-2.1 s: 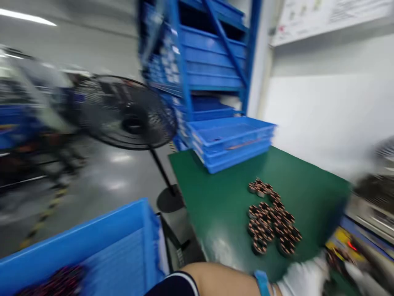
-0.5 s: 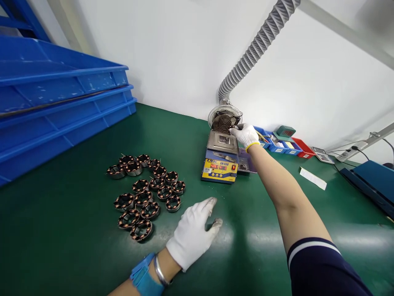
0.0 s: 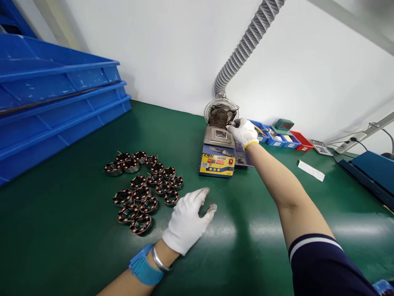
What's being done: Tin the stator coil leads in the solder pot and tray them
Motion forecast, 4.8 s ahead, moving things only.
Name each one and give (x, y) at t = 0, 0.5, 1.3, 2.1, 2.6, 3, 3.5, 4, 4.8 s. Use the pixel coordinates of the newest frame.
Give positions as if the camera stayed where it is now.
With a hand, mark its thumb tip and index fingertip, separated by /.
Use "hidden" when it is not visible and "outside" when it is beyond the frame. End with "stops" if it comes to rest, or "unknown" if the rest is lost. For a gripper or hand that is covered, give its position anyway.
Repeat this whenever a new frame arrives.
copper-wound stator: (234, 124) (232, 128) (240, 144) (248, 196) stops
copper-wound stator: (171, 197) hidden hidden (197, 198) (196, 199) (207, 201) (212, 197) (211, 197) (227, 122)
left hand: (211, 204)/(208, 189) (203, 200)/(193, 182) (200, 202)/(192, 188) (202, 204)/(196, 185) (206, 204)/(196, 193) (205, 207)/(205, 190) (189, 200)/(191, 205) (189, 195)/(188, 204) (221, 225)/(214, 230)
right hand: (228, 127)/(232, 126) (228, 130)/(232, 130) (241, 140)/(239, 146) (220, 210)/(218, 195) (215, 199)/(213, 195) (206, 209)/(208, 191) (211, 204)/(214, 186) (210, 204)/(214, 186) (228, 128)/(228, 119)

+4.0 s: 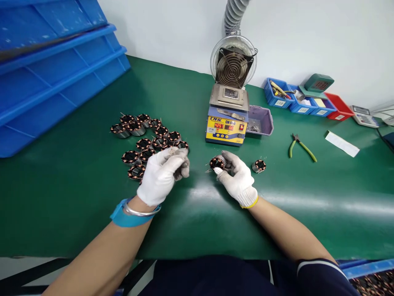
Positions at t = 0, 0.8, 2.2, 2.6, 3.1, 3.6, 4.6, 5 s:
copper-wound stator: (217, 164) (240, 72) (196, 151) (206, 155) (249, 77) (246, 83) (275, 131) (278, 163)
copper-wound stator: (183, 146) (183, 146) (183, 146) (183, 146) hidden hidden (202, 162) (205, 163)
left hand: (191, 158)/(191, 167) (227, 191)/(220, 195) (199, 161)/(186, 142) (205, 164)/(199, 143) (203, 161)/(191, 141) (212, 170)/(207, 149) (208, 166)/(198, 148) (211, 168)/(204, 149)
right hand: (216, 170)/(221, 153) (241, 82)/(242, 68) (188, 157)/(191, 145) (204, 150)/(203, 146) (245, 82)/(248, 79) (242, 85)/(244, 86) (273, 132)/(268, 129) (265, 160)/(265, 151)

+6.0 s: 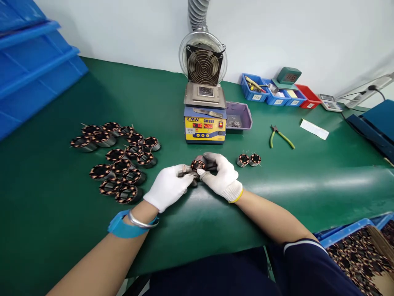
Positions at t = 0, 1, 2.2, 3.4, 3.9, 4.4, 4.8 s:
copper-wound stator: (198, 165) (202, 161) (215, 98) (197, 92) (179, 145) (195, 111) (213, 74)
left hand: (191, 175)/(193, 176) (167, 159)/(164, 165) (190, 173)/(192, 170) (193, 163)/(187, 150) (162, 158)/(167, 152) (165, 157)/(175, 153) (171, 158)/(182, 154)
right hand: (199, 171)/(203, 155) (200, 166)/(208, 153) (213, 109)/(216, 88) (196, 98)/(199, 84) (178, 154)/(179, 134) (194, 115)/(198, 99) (210, 81)/(213, 71)

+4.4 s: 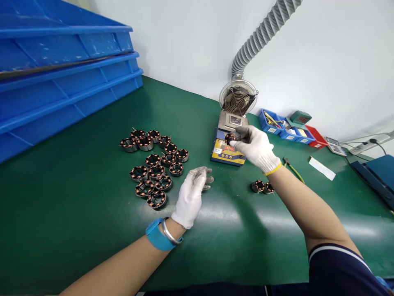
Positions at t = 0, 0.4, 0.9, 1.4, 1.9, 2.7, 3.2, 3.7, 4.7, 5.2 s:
copper-wound stator: (232, 139) (246, 111) (246, 111) (225, 142) (248, 121) (243, 121) (205, 177) (241, 130) (244, 118) (247, 115)
copper-wound stator: (176, 169) (176, 169) (176, 169) (176, 169) (176, 169) (176, 169) (176, 169) (176, 169) (202, 171) (204, 174)
left hand: (204, 173)/(207, 170) (210, 175)/(212, 172) (213, 176)/(212, 173) (217, 178)/(208, 163) (221, 184)/(210, 165) (223, 185)/(213, 168) (214, 182)/(205, 165) (218, 183)/(209, 165) (222, 194)/(219, 177) (212, 183)/(203, 176)
right hand: (231, 143)/(235, 130) (243, 117)/(246, 109) (242, 118)/(245, 109) (225, 143)/(226, 134) (246, 125)/(250, 113) (243, 125)/(246, 116) (206, 181)/(202, 171) (240, 134)/(241, 125) (243, 122)/(244, 111) (246, 120)/(248, 109)

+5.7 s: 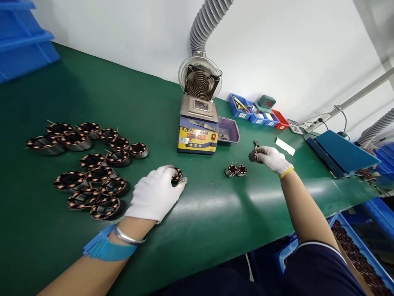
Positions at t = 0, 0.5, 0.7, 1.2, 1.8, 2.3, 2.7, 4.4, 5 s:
copper-wound stator: (254, 155) (250, 173) stops
copper-wound stator: (175, 175) (179, 177) (184, 179) (191, 175) (194, 173) (193, 171) (209, 132) (159, 158) (210, 89)
left hand: (182, 178)/(176, 175) (185, 181)/(177, 165) (185, 182)/(179, 172) (186, 182)/(187, 177) (182, 176)/(179, 185) (177, 179)/(178, 183) (186, 181)/(187, 180) (166, 168)/(157, 149) (171, 165)/(152, 146)
right hand: (256, 161)/(253, 158) (221, 178)/(219, 168) (185, 182)/(185, 171) (192, 180)/(194, 163) (191, 178)/(195, 162) (192, 177)/(197, 161) (207, 137)/(212, 123) (161, 163)/(163, 157) (208, 94)/(211, 89)

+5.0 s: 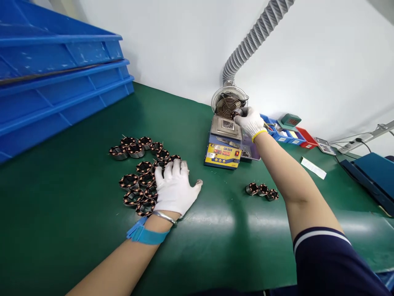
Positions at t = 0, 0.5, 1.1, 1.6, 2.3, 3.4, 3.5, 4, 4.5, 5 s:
copper-wound stator: (239, 113) (236, 118) (236, 117) (255, 151) (282, 200) stops
copper-wound stator: (175, 160) (193, 167) (195, 168) (195, 172) (200, 185) (207, 197) (212, 194) (216, 191) (220, 184) (220, 181)
left hand: (199, 178)/(186, 159) (207, 185)/(201, 170) (205, 183)/(199, 170) (203, 184)/(198, 174) (209, 189)/(200, 179) (212, 201)/(209, 201) (212, 204)/(209, 208) (215, 194)/(210, 199) (201, 186)/(201, 186) (214, 197)/(207, 201)

